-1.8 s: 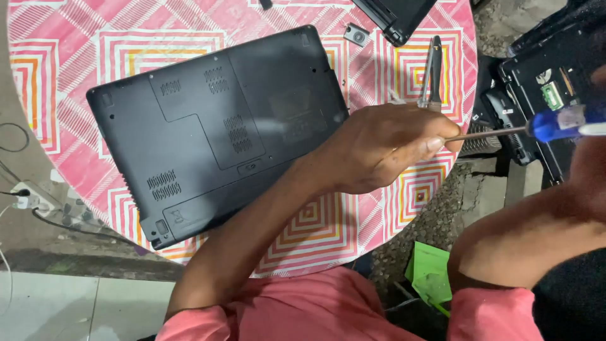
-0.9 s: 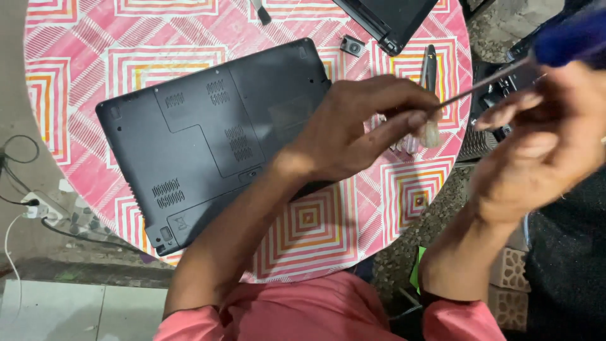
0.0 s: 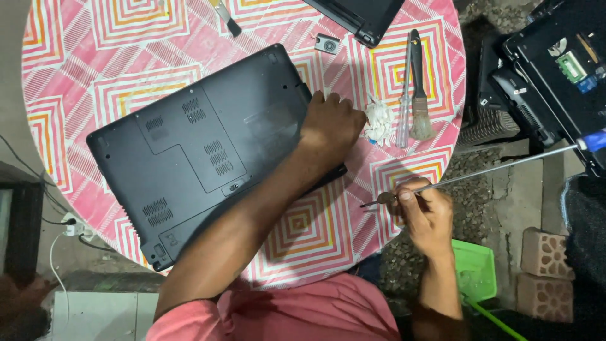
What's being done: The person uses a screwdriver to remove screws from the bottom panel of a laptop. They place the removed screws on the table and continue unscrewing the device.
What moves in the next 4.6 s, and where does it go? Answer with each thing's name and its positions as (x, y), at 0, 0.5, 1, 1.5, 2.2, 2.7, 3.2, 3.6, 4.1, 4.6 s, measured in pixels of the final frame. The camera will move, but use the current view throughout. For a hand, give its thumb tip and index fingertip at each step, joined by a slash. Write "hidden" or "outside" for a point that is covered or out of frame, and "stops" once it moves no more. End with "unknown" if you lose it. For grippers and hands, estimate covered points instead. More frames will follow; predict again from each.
long screwdriver with blue and white handle: (519, 161) (516, 168) (449, 178) (437, 181) (441, 184) (354, 177) (201, 207) (136, 231) (150, 223) (97, 238)
tiny black screw: (363, 206) (353, 202) (299, 193) (289, 197) (288, 195) (259, 216) (151, 273) hidden hidden hidden
left hand: (349, 124)/(352, 125) (326, 129)/(334, 126) (272, 204)/(276, 199) (280, 200)/(284, 195) (280, 198)/(284, 191) (250, 226)/(251, 213) (129, 278)/(117, 269) (124, 277)/(123, 266) (111, 284)/(110, 272) outside/(16, 321)
right hand: (402, 191)/(395, 196) (402, 190)/(393, 194) (382, 187)/(365, 192) (361, 192)/(349, 194) (352, 191)/(345, 189) (308, 191)/(312, 188) (155, 256)/(176, 254) (106, 283)/(122, 277) (115, 277)/(128, 273) (150, 266)/(150, 257)

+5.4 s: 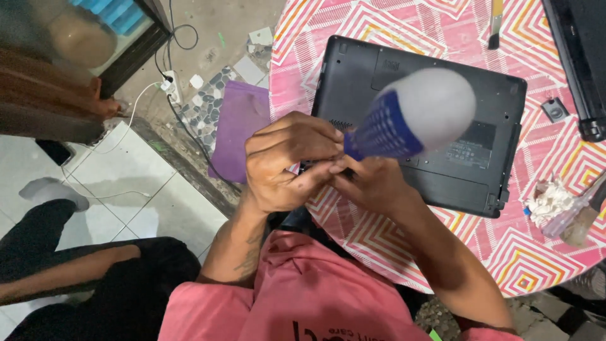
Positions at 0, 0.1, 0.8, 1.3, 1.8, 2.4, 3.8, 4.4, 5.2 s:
long screwdriver with blue and white handle: (352, 146) (349, 141) (360, 135) (346, 131) (363, 143) (352, 133) outside outside outside
tiny black screw: hidden hidden hidden hidden hidden hidden hidden (545, 172) (484, 178)
left hand: (338, 163)/(343, 158) (335, 158)/(342, 151) (345, 161)/(350, 143) (336, 151)/(336, 148) (341, 161)/(340, 157) (332, 160)/(330, 161) (463, 198)/(462, 188) (453, 188)/(450, 180) (474, 180)/(484, 176)
right hand: (326, 174)/(327, 161) (323, 172)/(327, 165) (325, 164)/(332, 163) (494, 112)/(488, 43) (526, 153)/(545, 54) (457, 170)/(511, 41) (515, 242)/(510, 242) (559, 199)/(553, 197) (515, 208)/(502, 205)

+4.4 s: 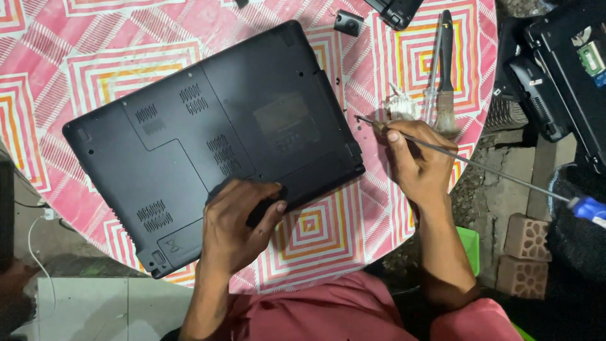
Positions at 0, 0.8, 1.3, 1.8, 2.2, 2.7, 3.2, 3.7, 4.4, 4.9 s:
long screwdriver with blue and white handle: (511, 178) (473, 201) (464, 198) (465, 195) (462, 195) (469, 201) (476, 221) (473, 217) (290, 210) (145, 252)
tiny black screw: (357, 117) (292, 183) (279, 166) (267, 150) (267, 150) (254, 174) (290, 205) (287, 204) (214, 244) (106, 296)
left hand: (285, 200)/(281, 190) (294, 184)/(298, 175) (279, 167)/(281, 163) (272, 168)/(274, 159) (265, 168)/(273, 162) (249, 175)/(252, 169) (280, 204)/(284, 196) (282, 205)/(285, 195) (130, 293)/(131, 277) (119, 287)/(112, 281)
right hand: (392, 128)/(387, 127) (349, 180)/(342, 178) (349, 175)/(341, 172) (351, 174)/(342, 171) (353, 175)/(343, 170) (359, 181)/(351, 175) (360, 212)/(349, 206) (354, 211)/(345, 205) (241, 232)/(253, 219) (99, 288)/(116, 284)

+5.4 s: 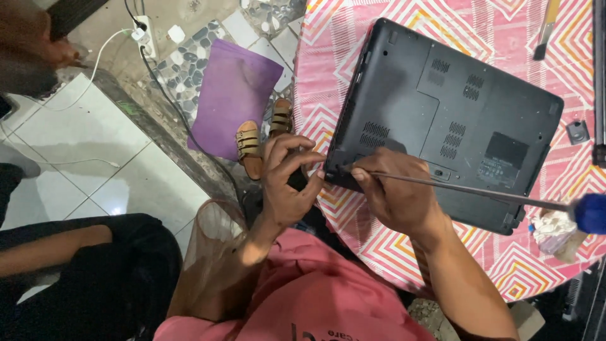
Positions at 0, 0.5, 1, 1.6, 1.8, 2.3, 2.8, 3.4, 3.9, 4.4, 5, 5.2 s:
long screwdriver with blue and white handle: (497, 195) (458, 190) (424, 168) (396, 164) (425, 163) (499, 180) (476, 198) (365, 155) (505, 247) outside outside outside
tiny black screw: hidden hidden hidden hidden hidden hidden hidden hidden hidden (571, 209) (548, 241) (538, 255)
left hand: (322, 166)/(325, 158) (413, 196)/(423, 175) (417, 190)/(418, 182) (423, 194)/(409, 173) (422, 186)/(408, 177) (411, 186)/(395, 178) (399, 189)/(387, 179) (394, 202)/(385, 183) (505, 269)/(496, 265) (475, 169)/(474, 161) (547, 221)/(545, 199) (545, 246)/(553, 239)
right hand: (360, 164)/(354, 169) (356, 179)/(362, 178) (360, 183)/(363, 169) (362, 178)/(366, 166) (406, 179)/(406, 153) unknown

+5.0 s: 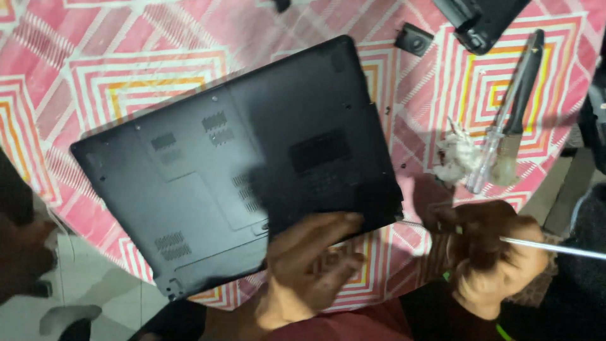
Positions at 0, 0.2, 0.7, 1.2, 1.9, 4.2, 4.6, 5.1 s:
long screwdriver with blue and white handle: (563, 250) (514, 260) (502, 278) (518, 280) (531, 263) (545, 134) (417, 53) outside
tiny black screw: (405, 247) (398, 271) (357, 268) (327, 263) (327, 262) hidden hidden hidden
left hand: (359, 259)/(352, 226) (372, 288)/(378, 274) (331, 300)/(342, 288) (308, 273)/(313, 265) (319, 270)/(317, 262) (290, 258)/(284, 225) (473, 135)/(456, 86) (460, 123)/(432, 115)
right hand: (488, 234)/(479, 231) (453, 270)/(469, 259) (439, 280)/(437, 263) (416, 270)/(406, 259) (395, 249)/(389, 252) (365, 106)/(361, 111) (369, 107)/(386, 120) (396, 107)/(420, 141)

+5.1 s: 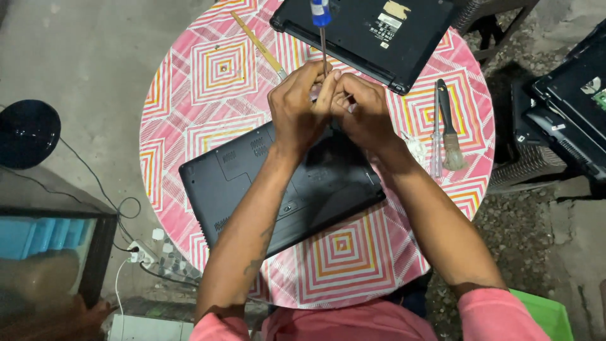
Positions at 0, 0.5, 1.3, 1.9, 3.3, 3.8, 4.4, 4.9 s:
long screwdriver with blue and white handle: (324, 47) (335, 51) (338, 54) (336, 52) (481, 103) (479, 145) (450, 156) (453, 155)
tiny black screw: hidden hidden hidden hidden (368, 137) (350, 183) (328, 198) (322, 201)
left hand: (332, 73)/(328, 77) (336, 77)/(335, 71) (334, 87)/(345, 59) (332, 87)/(336, 79) (375, 272)/(367, 232) (342, 192)/(342, 176) (321, 200)/(325, 198) (322, 199)/(323, 201)
right hand: (333, 95)/(346, 106) (330, 96)/(343, 104) (336, 105)/(332, 104) (334, 106)/(342, 110) (404, 123)/(402, 129) (405, 161)/(397, 168) (388, 174)/(380, 183) (387, 174)/(378, 182)

